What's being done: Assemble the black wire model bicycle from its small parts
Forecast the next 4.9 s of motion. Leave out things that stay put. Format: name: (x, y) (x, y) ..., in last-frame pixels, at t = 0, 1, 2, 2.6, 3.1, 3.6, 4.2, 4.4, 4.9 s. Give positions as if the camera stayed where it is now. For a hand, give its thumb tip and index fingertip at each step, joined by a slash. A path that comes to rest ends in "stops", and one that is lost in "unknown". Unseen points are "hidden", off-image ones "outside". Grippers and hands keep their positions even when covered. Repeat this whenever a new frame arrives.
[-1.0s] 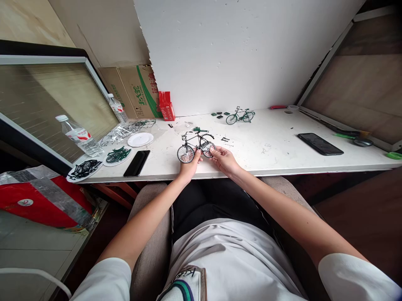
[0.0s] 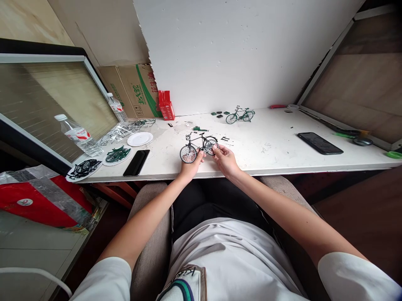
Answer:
black wire model bicycle: (199, 148) (197, 146) (195, 145) (205, 137) (203, 150) (204, 156) stops
left hand: (203, 151)/(204, 154) (202, 149)/(202, 154) (199, 148)/(199, 153) (215, 157)/(216, 158) (209, 153)/(208, 144) (210, 154)/(210, 148) (210, 154)/(207, 149) (210, 155)/(205, 150) (205, 155)/(204, 142)
right hand: (213, 146)/(213, 148) (209, 152)/(221, 145) (205, 156)/(211, 139) (215, 143)/(218, 133) (210, 151)/(210, 139) (213, 143)/(209, 145) (212, 143)/(210, 145) (212, 144)/(209, 145) (215, 142)/(208, 143)

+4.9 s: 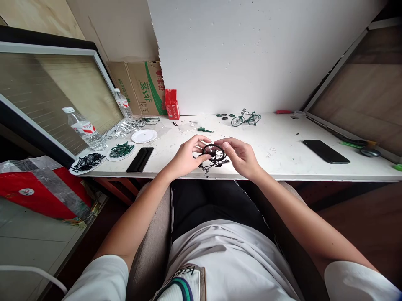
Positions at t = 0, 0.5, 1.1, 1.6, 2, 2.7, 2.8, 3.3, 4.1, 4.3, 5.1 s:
black wire model bicycle: (211, 158) (186, 142) (186, 141) (185, 143) (193, 151) (201, 159) (201, 159) (204, 157) (208, 150) stops
left hand: (212, 156)/(211, 143) (189, 134)/(186, 130) (186, 133)/(185, 130) (188, 132)/(187, 131) (193, 138)/(194, 139) (204, 145)/(206, 147) (205, 145)/(207, 147) (207, 143)/(208, 142) (215, 145)/(208, 141) stops
right hand: (224, 144)/(215, 144) (227, 146)/(225, 143) (222, 152)/(218, 149) (216, 146)/(214, 149) (215, 137)/(215, 139) (218, 133)/(216, 136) (218, 135)/(214, 135) (223, 129)/(219, 131) (218, 134)/(218, 135) (219, 132)/(219, 133) (220, 131)/(216, 134)

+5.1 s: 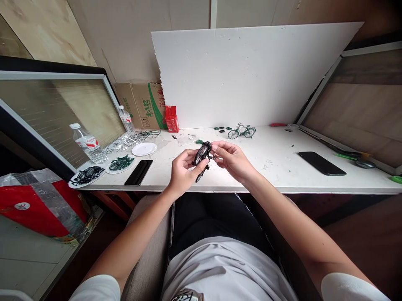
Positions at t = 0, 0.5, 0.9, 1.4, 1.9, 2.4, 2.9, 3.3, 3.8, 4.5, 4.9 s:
black wire model bicycle: (203, 161) (203, 160) (204, 158) (204, 162) (204, 164) (203, 168) stops
left hand: (209, 162)/(202, 155) (209, 162)/(203, 154) (210, 164)/(204, 154) (211, 164)/(205, 155) (210, 162)/(204, 157) (204, 155)/(202, 152) (203, 154)/(205, 152) (207, 157)/(209, 153) (209, 158)/(209, 153) (204, 156)/(208, 154) (203, 155)/(206, 156)
right hand: (212, 146)/(210, 148) (212, 147)/(210, 147) (212, 147)/(211, 149) (211, 149)/(212, 149) (210, 150)/(212, 151) (218, 141)/(216, 155) (212, 148)/(208, 146) (212, 153)/(208, 151) (212, 151)/(209, 150) (212, 151)/(209, 151) (218, 141)/(211, 147)

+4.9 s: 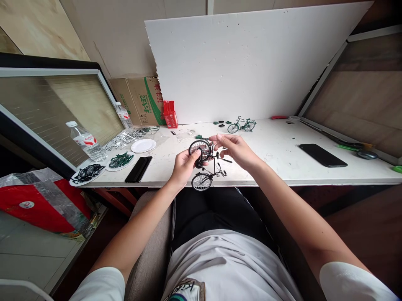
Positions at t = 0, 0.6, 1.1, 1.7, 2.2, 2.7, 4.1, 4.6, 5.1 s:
black wire model bicycle: (203, 165) (196, 159) (198, 160) (199, 161) (200, 162) (200, 163) (195, 159) (197, 155) (196, 155)
small black bicycle part: hidden (225, 148) (227, 148) (227, 148) (227, 148) (227, 148) (210, 139) (203, 148) (200, 153)
left hand: (203, 149)/(206, 150) (192, 143)/(193, 147) (195, 145)/(196, 147) (197, 145)/(198, 148) (198, 146)/(199, 151) (200, 148)/(202, 152) (191, 145)/(193, 147) (197, 150)/(197, 147) (198, 151)/(198, 147)
right hand: (218, 135)/(210, 141) (227, 149)/(226, 150) (214, 160)/(212, 162) (213, 161)/(210, 163) (212, 161)/(206, 162) (209, 160)/(209, 163) (216, 139)/(214, 139) (205, 151)/(204, 147) (203, 155)/(200, 152)

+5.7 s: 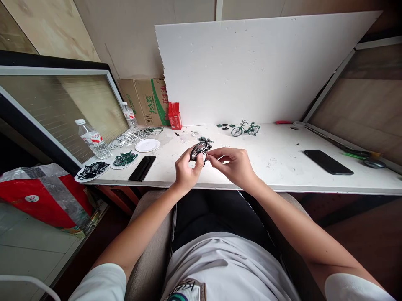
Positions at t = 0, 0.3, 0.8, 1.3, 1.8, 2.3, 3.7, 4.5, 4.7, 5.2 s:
black wire model bicycle: (200, 153) (201, 153) (202, 152) (202, 152) (202, 153) (208, 162) stops
left hand: (204, 155)/(202, 148) (205, 156)/(203, 147) (208, 158)/(204, 145) (207, 158)/(203, 145) (207, 159)/(203, 144) (213, 162)/(209, 152) stops
right hand: (208, 157)/(205, 156) (210, 157)/(206, 156) (213, 155)/(207, 158) (213, 155)/(206, 156) (210, 154)/(213, 158) (212, 152)/(221, 163) (211, 156)/(217, 159) (213, 153)/(218, 162) (214, 152)/(223, 164) (213, 153)/(216, 157)

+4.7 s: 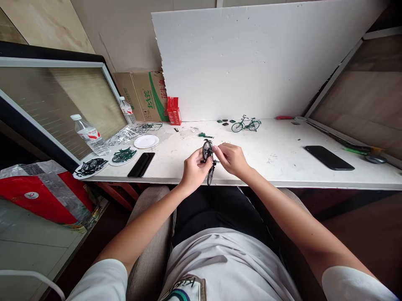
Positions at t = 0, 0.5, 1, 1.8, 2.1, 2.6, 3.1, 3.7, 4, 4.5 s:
right hand: (214, 148)/(223, 160) (214, 149)/(216, 153) (214, 149)/(217, 157) (212, 150)/(213, 152) (215, 147)/(213, 149) (216, 147)/(212, 149) (215, 148)/(217, 143) stops

